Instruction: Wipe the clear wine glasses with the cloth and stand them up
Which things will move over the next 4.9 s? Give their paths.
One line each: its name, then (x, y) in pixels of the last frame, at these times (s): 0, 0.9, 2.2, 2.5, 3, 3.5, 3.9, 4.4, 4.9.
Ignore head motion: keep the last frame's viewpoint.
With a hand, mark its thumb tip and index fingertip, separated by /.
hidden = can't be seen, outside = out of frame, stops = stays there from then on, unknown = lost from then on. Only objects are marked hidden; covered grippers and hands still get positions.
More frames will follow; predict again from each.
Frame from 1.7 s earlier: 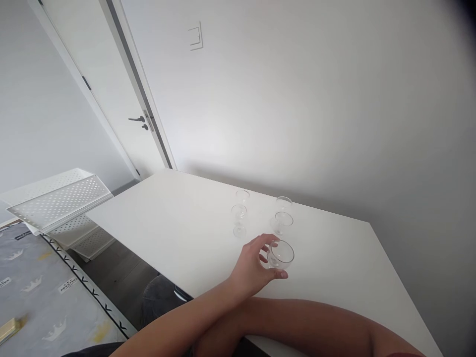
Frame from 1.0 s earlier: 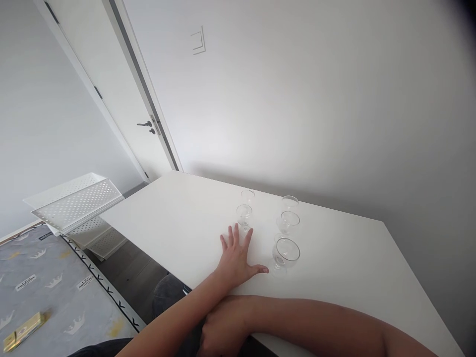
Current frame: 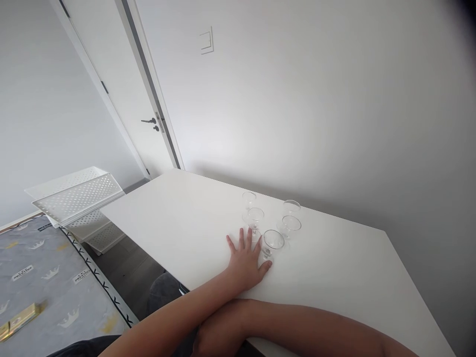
clear wine glass: (271, 244) (193, 193) stops
clear wine glass: (254, 220) (182, 191) stops
clear wine glass: (249, 202) (249, 202) (249, 202) (257, 204) (275, 201) (233, 209) (172, 209) (159, 203) (155, 206)
clear wine glass: (289, 228) (289, 228) (289, 228) (289, 228) (289, 225) (244, 230) (186, 223) (175, 214) (164, 218)
clear wine glass: (290, 210) (290, 210) (290, 210) (290, 210) (291, 211) (246, 214) (187, 208) (177, 202) (174, 204)
light grey cloth: hidden hidden hidden hidden hidden hidden outside outside (188, 309)
left hand: (273, 261)/(262, 236) (198, 203)/(191, 200) (266, 241)/(263, 225) (277, 254)/(278, 234) (294, 246)/(295, 231) (251, 247)/(253, 232) (200, 233)/(198, 230) (190, 217)/(179, 212) (179, 220)/(170, 221)
right hand: outside outside outside/(205, 355) outside outside outside outside outside (194, 309)/(195, 299)

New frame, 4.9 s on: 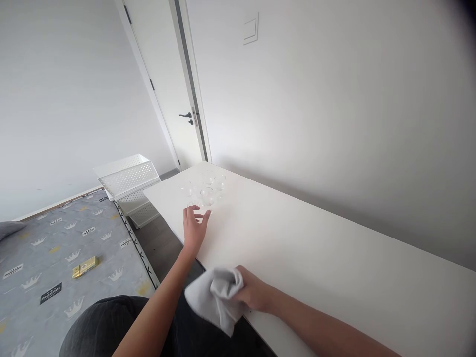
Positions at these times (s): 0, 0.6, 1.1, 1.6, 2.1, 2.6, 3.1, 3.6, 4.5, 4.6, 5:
clear wine glass: (197, 206) (213, 209) (224, 247) (224, 253) (235, 242) (235, 235) (236, 246) (240, 256) (232, 246) (234, 247) (218, 270)
light grey cloth: (216, 296) (256, 235) (242, 248) (245, 251) (255, 238) (252, 235) (238, 248) (247, 253) (230, 265) (230, 265) (233, 311)
left hand: (209, 211)/(201, 210) (214, 213)/(212, 204) (229, 256)/(225, 238) (233, 262)/(225, 241) (230, 262)/(227, 240) (224, 254)/(225, 264) (231, 256)/(235, 276) (235, 271)/(228, 291) (236, 261)/(239, 267) (236, 263)/(239, 260) (220, 271)/(222, 249)
right hand: (222, 298)/(221, 288) (265, 222)/(260, 219) (237, 255)/(238, 231) (238, 253)/(239, 235) (248, 237)/(252, 232) (267, 223)/(252, 219) (251, 235)/(228, 240) (241, 256)/(237, 245) (241, 254)/(229, 253) (237, 261)/(229, 250) (231, 277)/(219, 287)

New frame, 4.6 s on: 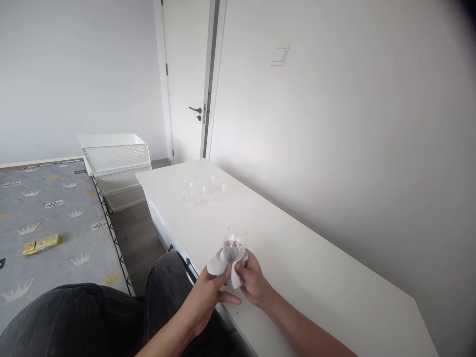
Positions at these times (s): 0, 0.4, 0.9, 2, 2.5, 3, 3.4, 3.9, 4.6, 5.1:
clear wine glass: (221, 186) (221, 186) (221, 186) (221, 186) (221, 186) (221, 186) (221, 186) (221, 186) (223, 212) (216, 250)
clear wine glass: (234, 246) (218, 266) (200, 260) (204, 279) (275, 227) (306, 237) (308, 241) stops
light grey cloth: (227, 264) (227, 308) (233, 253) (233, 292) (230, 331) (230, 339) (234, 339) (209, 317) (240, 253) (227, 261)
left hand: (235, 262)/(234, 261) (223, 267)/(222, 247) (215, 263)/(206, 243) (222, 306)/(219, 265) (290, 243)/(283, 219) (321, 256)/(312, 233) (320, 251)/(303, 220) (231, 201)/(218, 197) (222, 214)/(220, 205) (221, 253)/(220, 240)
right hand: (236, 260)/(226, 249) (230, 275)/(213, 284) (237, 247)/(230, 244) (226, 256)/(218, 273) (216, 328)/(211, 335) outside/(209, 354) outside (241, 292)/(208, 299) (254, 234)/(247, 234) (224, 273)/(230, 236)

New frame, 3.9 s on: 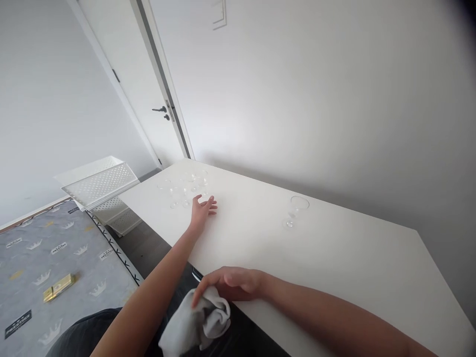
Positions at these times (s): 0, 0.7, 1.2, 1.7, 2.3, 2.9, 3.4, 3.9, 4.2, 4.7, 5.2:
clear wine glass: (203, 183) (208, 209) (209, 248) (209, 253) (216, 247) (222, 240) (223, 249) (226, 251) (226, 241) (200, 283) (230, 325)
light grey cloth: (196, 321) (231, 244) (217, 257) (215, 270) (223, 251) (222, 235) (225, 257) (228, 274) (223, 263) (213, 314) (211, 268)
left hand: (213, 196)/(202, 195) (201, 213)/(200, 204) (208, 252)/(208, 238) (205, 256)/(201, 245) (198, 255)/(200, 240) (214, 256)/(211, 274) (229, 269)/(222, 286) (231, 267)/(231, 273) (202, 259)/(195, 240) (208, 285)/(203, 264) (237, 324)/(236, 316)
right hand: (225, 287)/(197, 303) (239, 221)/(235, 224) (216, 269)/(215, 231) (219, 263)/(218, 228) (222, 248)/(223, 227) (237, 226)/(225, 224) (222, 250)/(222, 249) (214, 261)/(216, 256) (218, 250)/(218, 258) (205, 289)/(209, 293) (212, 250)/(209, 267)

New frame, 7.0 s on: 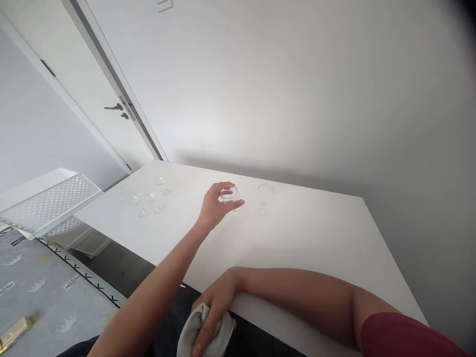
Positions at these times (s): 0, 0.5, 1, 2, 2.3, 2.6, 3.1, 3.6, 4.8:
clear wine glass: (152, 198) (152, 198) (152, 198) (191, 252) (185, 256) (179, 283) (189, 269) (197, 258) (182, 287)
light grey cloth: (205, 334) (200, 319) (178, 281) (194, 258) (184, 265) (188, 291) (188, 269) (197, 245) (190, 281)
left hand: (243, 201)/(236, 188) (248, 202)/(236, 180) (163, 207)/(151, 210) (181, 268)/(179, 249) (180, 271)/(175, 252) (173, 298)/(175, 301) (180, 281)/(186, 263) (193, 272)/(188, 255) (181, 309)/(181, 279)
right hand: outside (180, 297)/(184, 301) (189, 285)/(181, 269) (198, 251)/(188, 233) (193, 247)/(185, 237) (205, 290)/(176, 271) (189, 275)/(181, 252) (199, 236)/(197, 235) (194, 256)/(183, 270)

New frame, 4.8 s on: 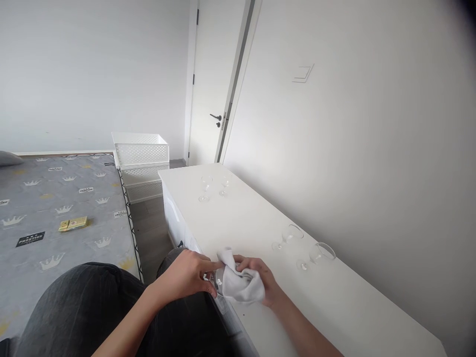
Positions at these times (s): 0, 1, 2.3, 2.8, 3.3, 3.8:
clear wine glass: (225, 280) (232, 252) (226, 262) (223, 275) (232, 277) (268, 240)
light grey cloth: (241, 281) (262, 250) (229, 272) (244, 269) (245, 279) (248, 337)
left hand: (219, 298)/(224, 272) (227, 267)/(206, 272) (230, 262)/(227, 239) (226, 289)/(216, 258) (234, 284)/(227, 253) (277, 266)/(270, 229)
right hand: (252, 262)/(237, 267) (250, 257)/(249, 244) (229, 277)/(228, 277) (248, 261)/(239, 248) (259, 254)/(248, 269) (242, 324)/(234, 334)

